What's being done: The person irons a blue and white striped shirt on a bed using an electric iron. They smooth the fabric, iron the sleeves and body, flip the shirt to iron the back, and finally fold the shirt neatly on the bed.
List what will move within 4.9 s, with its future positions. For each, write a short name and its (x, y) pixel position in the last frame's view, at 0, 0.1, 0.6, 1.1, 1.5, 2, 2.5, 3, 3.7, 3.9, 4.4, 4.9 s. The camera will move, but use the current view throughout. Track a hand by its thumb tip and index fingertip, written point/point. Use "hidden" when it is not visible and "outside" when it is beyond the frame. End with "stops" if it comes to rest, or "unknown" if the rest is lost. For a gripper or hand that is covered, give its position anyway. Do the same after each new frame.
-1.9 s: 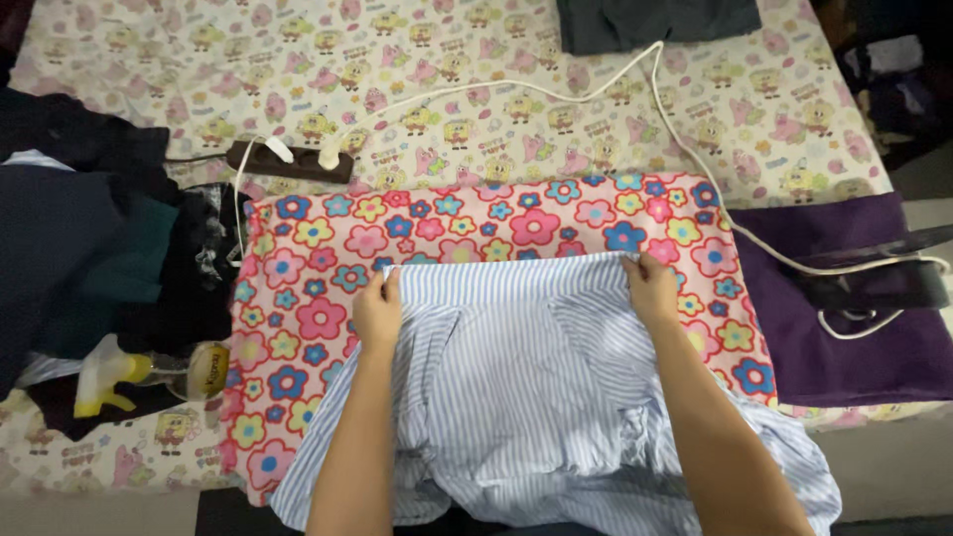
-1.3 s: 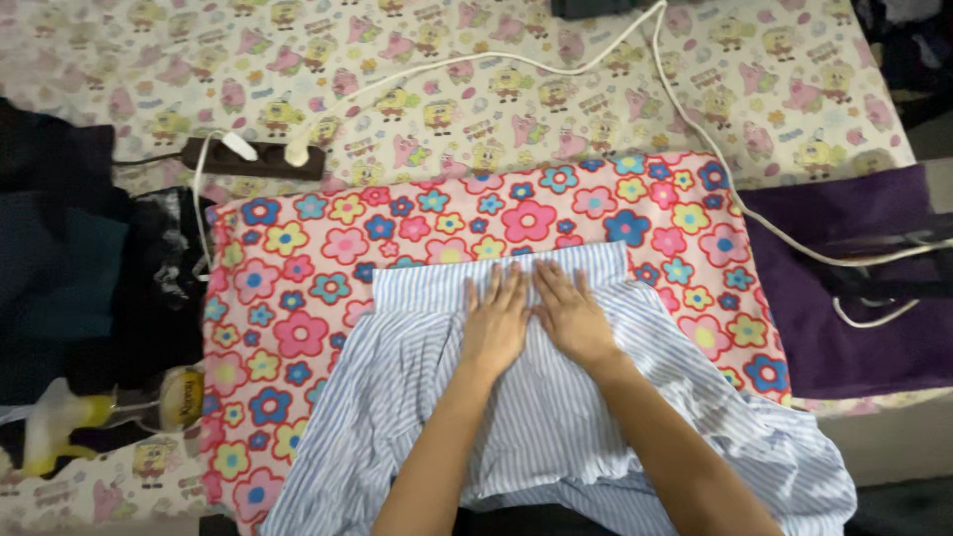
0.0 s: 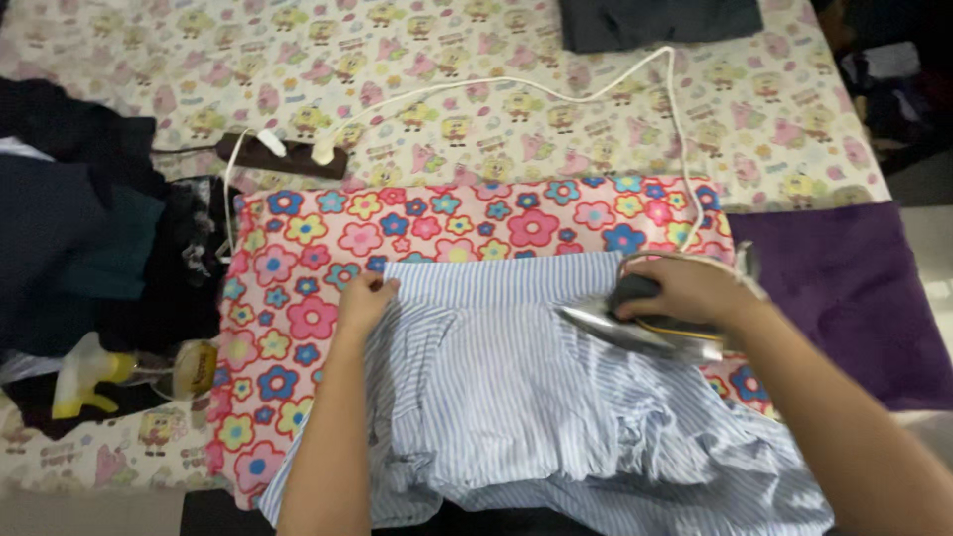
blue and white striped shirt: (521, 395) (516, 388) (517, 390) (506, 388) (504, 391) (492, 385) (496, 392) (501, 398) (487, 386) (481, 384) (493, 391) (483, 392)
electric iron with white cord: (655, 320) (611, 295) (733, 140) (582, 270) (520, 281) (479, 281) (477, 276) (492, 295) (445, 291) (426, 290) (410, 305) (431, 312)
left hand: (398, 281)/(383, 287) (394, 276)/(382, 283) (394, 269)/(388, 269) (385, 262)/(380, 262) (389, 256)/(383, 255) (386, 251)/(380, 252) (345, 336)/(354, 339) (337, 276)/(332, 285) (387, 250)/(385, 236) (385, 249)/(382, 235) (319, 339)/(312, 356) (317, 302)/(309, 295)
right hand: (618, 319)/(621, 288) (585, 295)/(599, 262) (707, 159)/(732, 130) (550, 288)/(563, 260) (487, 292)/(496, 262) (438, 291)/(451, 263) (432, 286)/(449, 260) (456, 305)/(466, 277) (412, 307)/(421, 281) (396, 312)/(404, 284) (379, 323)/(381, 295) (398, 334)/(394, 305)

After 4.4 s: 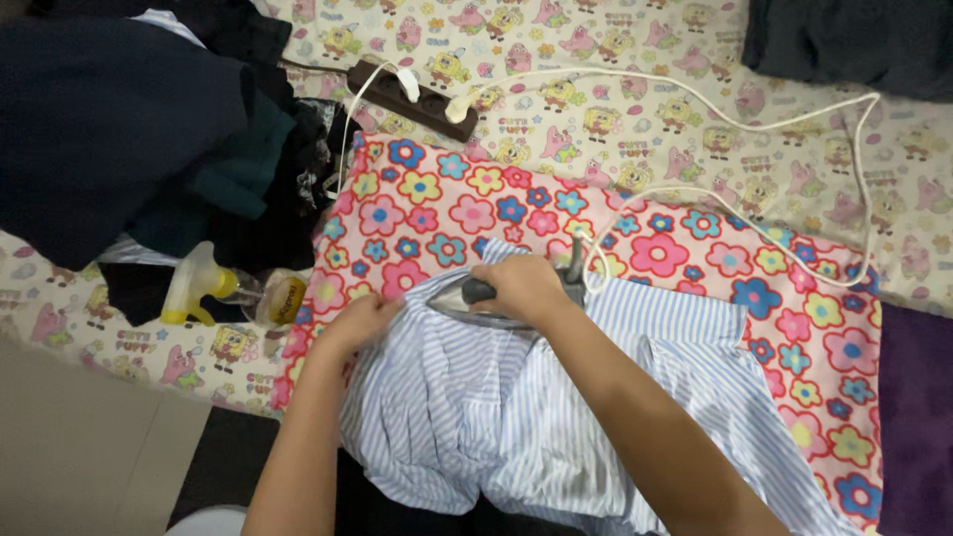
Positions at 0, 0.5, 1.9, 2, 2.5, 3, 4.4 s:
electric iron with white cord: (503, 295) (524, 310) (535, 247) (535, 245) (580, 314) (477, 278) (544, 293)
left hand: (401, 303)/(387, 317) (414, 267)/(406, 257) (414, 289)/(388, 289) (405, 293)/(384, 302) (394, 286)/(393, 297) (388, 283)/(386, 289) (405, 290)/(388, 281)
right hand: (476, 308)/(483, 280) (493, 325)/(494, 293) (495, 235)/(518, 216) (496, 235)/(516, 215) (553, 321)/(565, 289) (443, 291)/(451, 259) (514, 301)/(531, 276)

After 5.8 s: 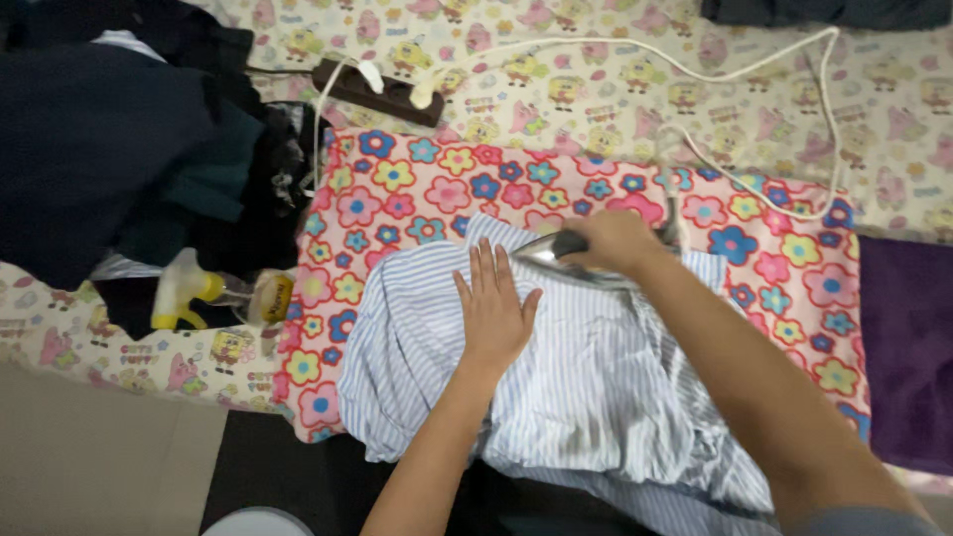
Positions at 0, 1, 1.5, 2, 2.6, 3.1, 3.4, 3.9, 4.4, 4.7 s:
blue and white striped shirt: (563, 372) (563, 372) (550, 376) (548, 366) (556, 376) (556, 376) (556, 376) (556, 376) (560, 385) (565, 396)
electric iron with white cord: (588, 256) (756, 286) (683, 277) (543, 254) (528, 247) (683, 331) (906, 251) outside outside outside
left hand: (536, 294)/(495, 251) (567, 289)/(546, 245) (464, 245)/(457, 231) (449, 211)/(443, 205) (466, 219)/(457, 200) (642, 252)/(642, 237) (691, 302)/(707, 290) (701, 300)/(711, 287) (666, 306)/(678, 304) (646, 323)/(650, 318)
right hand: (564, 269)/(569, 241) (719, 275)/(748, 253) (652, 290)/(665, 259) (508, 265)/(520, 236) (490, 248)/(502, 219) (646, 327)/(659, 301) (904, 284)/(931, 253) outside outside (719, 381)/(710, 371)

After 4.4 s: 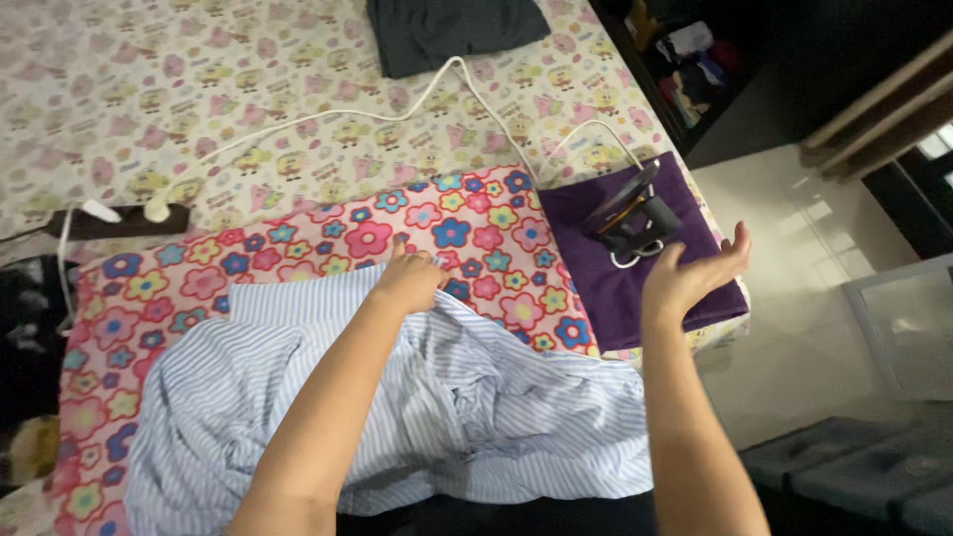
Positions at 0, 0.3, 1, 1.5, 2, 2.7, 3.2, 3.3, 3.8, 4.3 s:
blue and white striped shirt: (387, 405) (388, 412) (374, 417) (383, 407) (393, 393) (389, 377) (394, 378) (395, 377) stops
electric iron with white cord: (634, 217) (634, 217) (634, 217) (634, 217) (629, 214) (524, 283) (505, 266) (509, 269) (484, 261) (462, 262)
left hand: (429, 295)/(440, 290) (405, 314)/(410, 309) (407, 313)/(404, 302) (445, 258)/(444, 253) (412, 259)/(388, 256) (387, 249)/(383, 247) (433, 252)/(420, 254) (437, 249)/(429, 246) (424, 239)/(420, 235) (390, 241)/(376, 222)
right hand: (679, 250)/(741, 229) (484, 336)/(479, 331) (563, 360)/(561, 340) (603, 336)/(611, 334) (639, 225)/(650, 215) (495, 291)/(517, 273) (481, 276)/(500, 258) (484, 284)/(503, 264) (454, 275)/(468, 254) (432, 269)/(451, 249)

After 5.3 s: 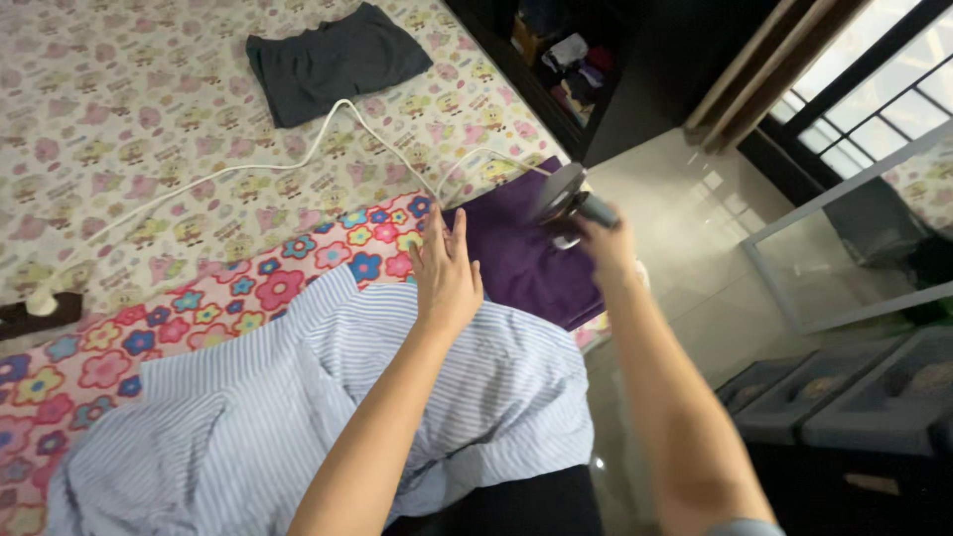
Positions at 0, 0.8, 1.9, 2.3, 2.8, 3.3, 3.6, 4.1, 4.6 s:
blue and white striped shirt: (320, 417) (320, 417) (341, 415) (347, 429) (355, 454) (319, 507) (280, 530) outside hidden
electric iron with white cord: (570, 204) (540, 219) (529, 241) stops
left hand: (477, 263)/(456, 210) (475, 300)/(453, 253) (183, 419)/(159, 405) (207, 409)/(192, 413) (154, 449)/(119, 424) (110, 505)/(100, 495) (17, 520)/(11, 512) outside unknown
right hand: (583, 219)/(591, 208) (548, 236)/(569, 215) (388, 299)/(390, 269) (381, 308)/(397, 291) (414, 308)/(416, 300) (413, 335)/(410, 319) (405, 313)/(406, 295) (359, 165)/(378, 152) outside

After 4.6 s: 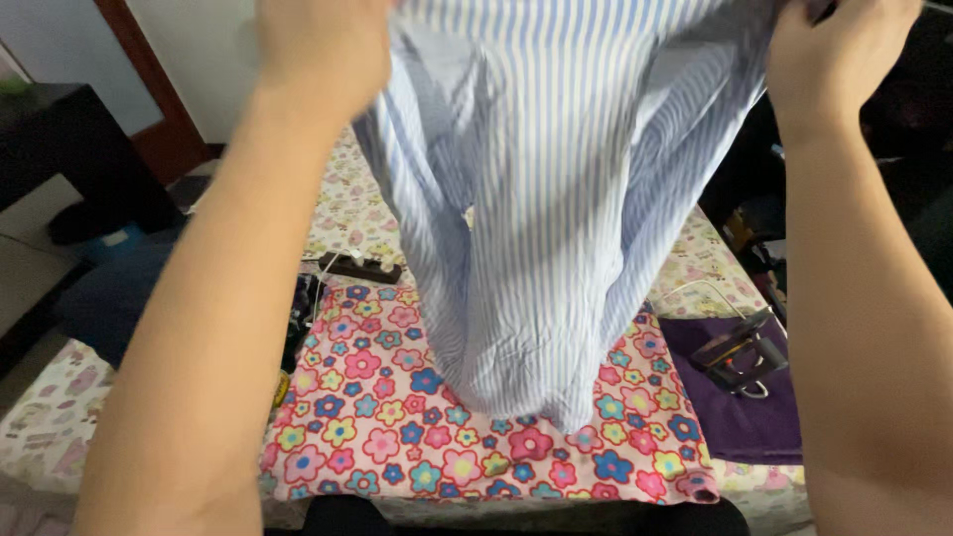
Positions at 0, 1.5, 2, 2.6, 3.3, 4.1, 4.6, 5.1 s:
blue and white striped shirt: (548, 186) (482, 342) (453, 322) (490, 326) (524, 384) (517, 384) (523, 341) (559, 262)
left hand: (367, 25)/(381, 13) (492, 175)/(483, 185) (432, 148)/(436, 163) (421, 268)/(414, 247) (452, 403)/(453, 377) (464, 448)/(450, 438) (437, 294)/(440, 291) (445, 147)/(445, 156)
right hand: (803, 21)/(798, 15) (544, 166)/(509, 164) (457, 364)/(468, 333) (622, 260)/(612, 251) (629, 375)/(641, 362) (646, 370)/(648, 377) (703, 282)/(710, 263) (803, 150)/(801, 131)

